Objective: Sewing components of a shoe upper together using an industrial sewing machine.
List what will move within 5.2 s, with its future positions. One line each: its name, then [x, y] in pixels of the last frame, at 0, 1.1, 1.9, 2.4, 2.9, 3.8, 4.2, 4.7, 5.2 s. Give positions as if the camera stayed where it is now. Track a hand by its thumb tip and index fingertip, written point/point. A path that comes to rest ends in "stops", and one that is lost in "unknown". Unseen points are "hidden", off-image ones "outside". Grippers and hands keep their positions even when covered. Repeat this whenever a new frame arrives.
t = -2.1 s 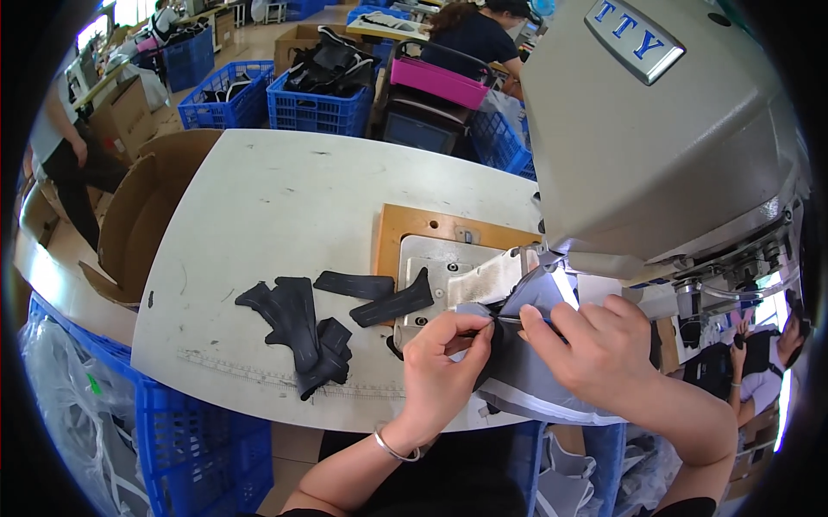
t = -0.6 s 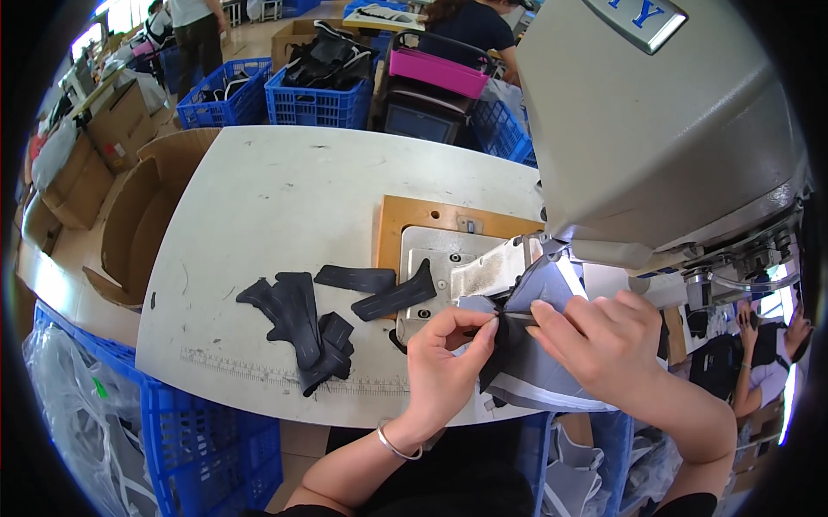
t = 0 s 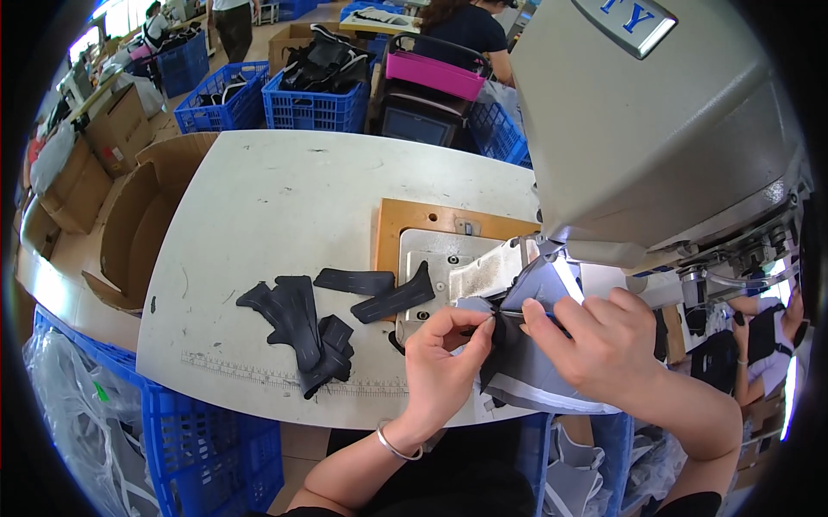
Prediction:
blue thread snips: [517, 314] [516, 313] [516, 318] [513, 316] [512, 314] [526, 310] [539, 310] [512, 313] [507, 317]
black fabric strip: [493, 352] [492, 350] [491, 354] [490, 350] [489, 350] [491, 346] [485, 337] [482, 348] [482, 350]
left hand: [489, 325]/[486, 321] [491, 323]/[485, 320] [485, 330]/[483, 324] [486, 330]/[481, 325] [485, 330]/[481, 325] [480, 331]/[479, 323] [490, 298]/[483, 293] [482, 321]/[484, 318] [483, 325]/[482, 318]
right hand: [551, 318]/[545, 314] [550, 322]/[543, 310] [549, 317]/[559, 331] [552, 320]/[543, 313] [549, 315]/[550, 319] [551, 324]/[551, 300] [541, 327]/[547, 292] [546, 319]/[534, 303] [540, 321]/[530, 308]

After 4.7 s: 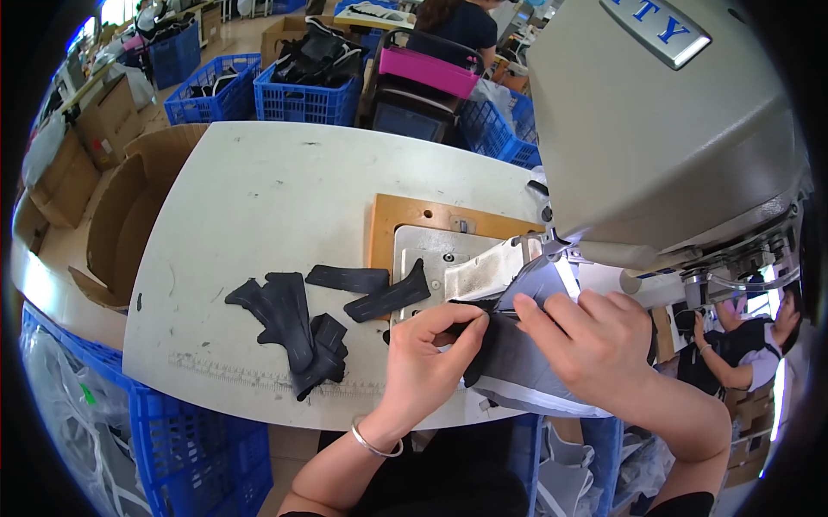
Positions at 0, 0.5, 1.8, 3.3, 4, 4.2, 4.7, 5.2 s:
right hand: [546, 320]/[534, 303] [541, 322]/[531, 308] [542, 319]/[532, 308] [540, 323]/[535, 312] [547, 332]/[529, 305] [548, 332]/[529, 305] [544, 332]/[527, 307] [546, 327]/[541, 324]

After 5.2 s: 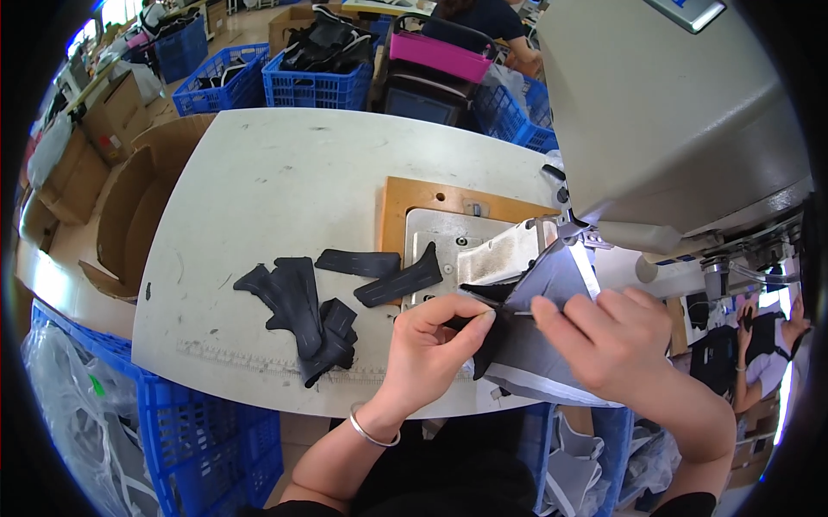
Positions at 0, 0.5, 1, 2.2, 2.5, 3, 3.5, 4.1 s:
right hand: [560, 313]/[555, 309] [546, 306]/[544, 295] [549, 307]/[545, 298] unknown

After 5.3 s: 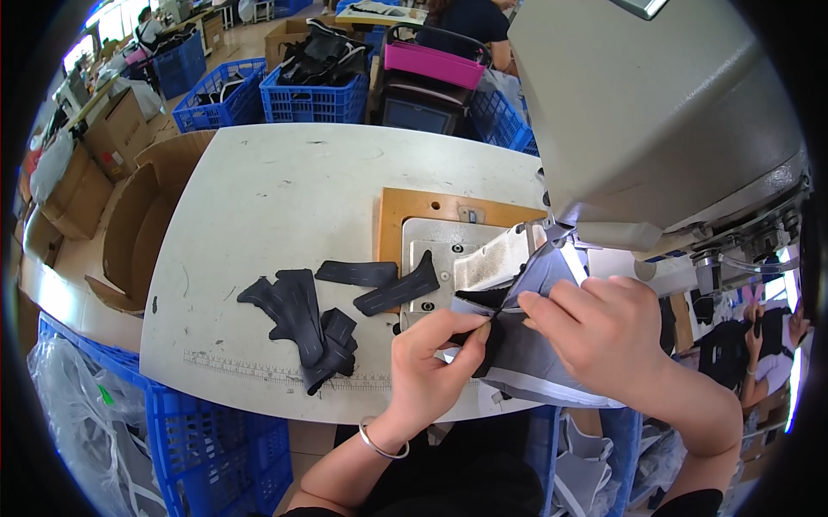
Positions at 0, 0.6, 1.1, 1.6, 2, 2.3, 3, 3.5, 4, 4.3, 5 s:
gray shoe upper with white trim: [534, 344] [533, 344] [531, 344] [561, 355] stops
blue thread snips: [515, 310] [506, 308] [503, 311] [537, 469] [567, 465] [585, 455] [606, 438] [619, 430] [636, 423] [633, 425] [615, 418]
black fabric strip: [490, 346] [487, 341] [488, 346] [514, 432] [516, 448] [537, 436] [557, 438] [571, 422] [566, 428] [571, 428] [582, 430]
left hand: [477, 331]/[481, 326] [470, 317]/[480, 318] [482, 329]/[485, 326] [503, 444]/[499, 411] [526, 464]/[515, 448] [544, 453]/[539, 455] [573, 441]/[562, 445] [588, 424]/[578, 431] [588, 423]/[577, 428] [587, 428]/[576, 433] [562, 442]/[571, 421]
right hand: [548, 315]/[548, 310] [533, 324]/[532, 296] [545, 321]/[536, 304] [518, 457]/[537, 417] [529, 459]/[537, 448] [559, 445]/[562, 437] [583, 425]/[584, 421] [595, 419]/[597, 419] [611, 412]/[606, 419] [602, 422]/[600, 420] [592, 404]/[598, 413]

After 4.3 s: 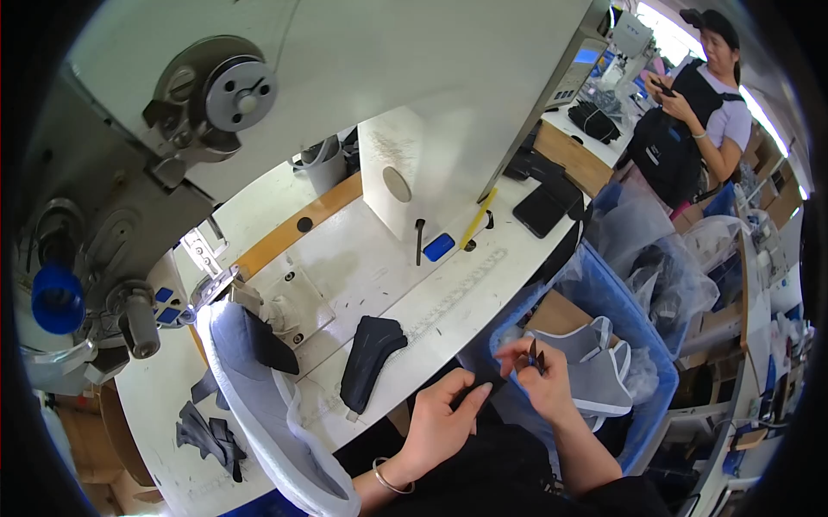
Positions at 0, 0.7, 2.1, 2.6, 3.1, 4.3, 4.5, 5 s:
gray shoe upper with white trim: [265, 403] [265, 403] outside [459, 494] [404, 495] [364, 476] [380, 477] outside
blue thread snips: [536, 358] [507, 363] [467, 269] stops
black fabric strip: [481, 385] [491, 383] [269, 435] stops
left hand: [484, 387]/[475, 397] [477, 407]/[475, 379] [380, 460]/[363, 463] [391, 489]/[385, 479] [349, 516]/[331, 509] [406, 495]/[397, 493] [370, 484]/[362, 492] [488, 451]/[515, 429]
right hand: [502, 368]/[500, 366] [478, 354]/[499, 355] [449, 439]/[390, 396] [418, 466]/[412, 452] [412, 451]/[412, 446] [458, 461]/[449, 455] [484, 441]/[472, 444] [503, 437]/[489, 448]

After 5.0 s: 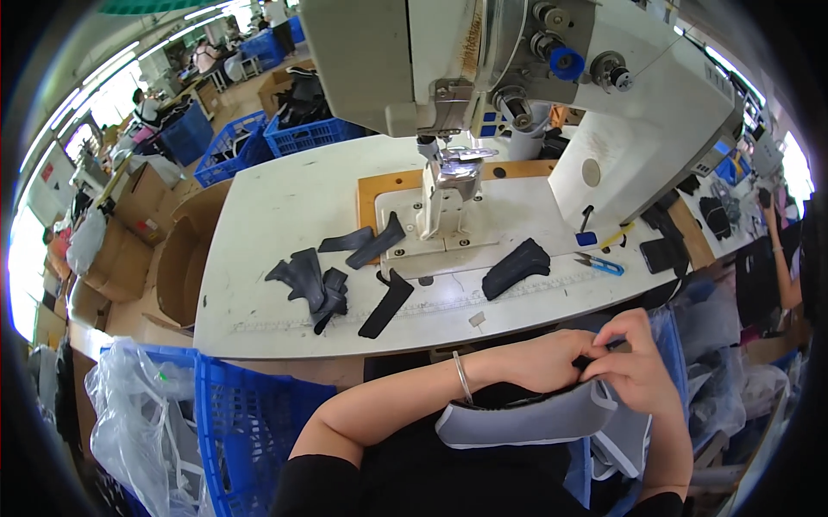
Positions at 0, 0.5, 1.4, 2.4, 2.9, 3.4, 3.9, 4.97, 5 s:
gray shoe upper with white trim: [533, 416] [419, 430] [455, 398] [443, 388] [498, 398] [497, 382] [498, 409] [486, 401] [488, 400]
black fabric strip: [387, 305] [387, 305] [406, 291] [365, 290] [365, 290] [365, 290] [360, 293] [508, 271] [502, 271]
left hand: [577, 389]/[603, 379] [408, 399]/[418, 385] [416, 371]/[416, 364] [411, 378]/[410, 371] [461, 372]/[460, 365] [461, 365]/[460, 358] [463, 390]/[463, 382] [456, 381]/[458, 375] [456, 382]/[458, 375]
right hand: [594, 380]/[587, 378] [453, 306]/[441, 298] [437, 278]/[441, 283] [402, 280]/[394, 265] [548, 263]/[556, 254] [551, 261]/[555, 239] [381, 283]/[377, 257] [522, 268]/[507, 261] [505, 270]/[489, 261]

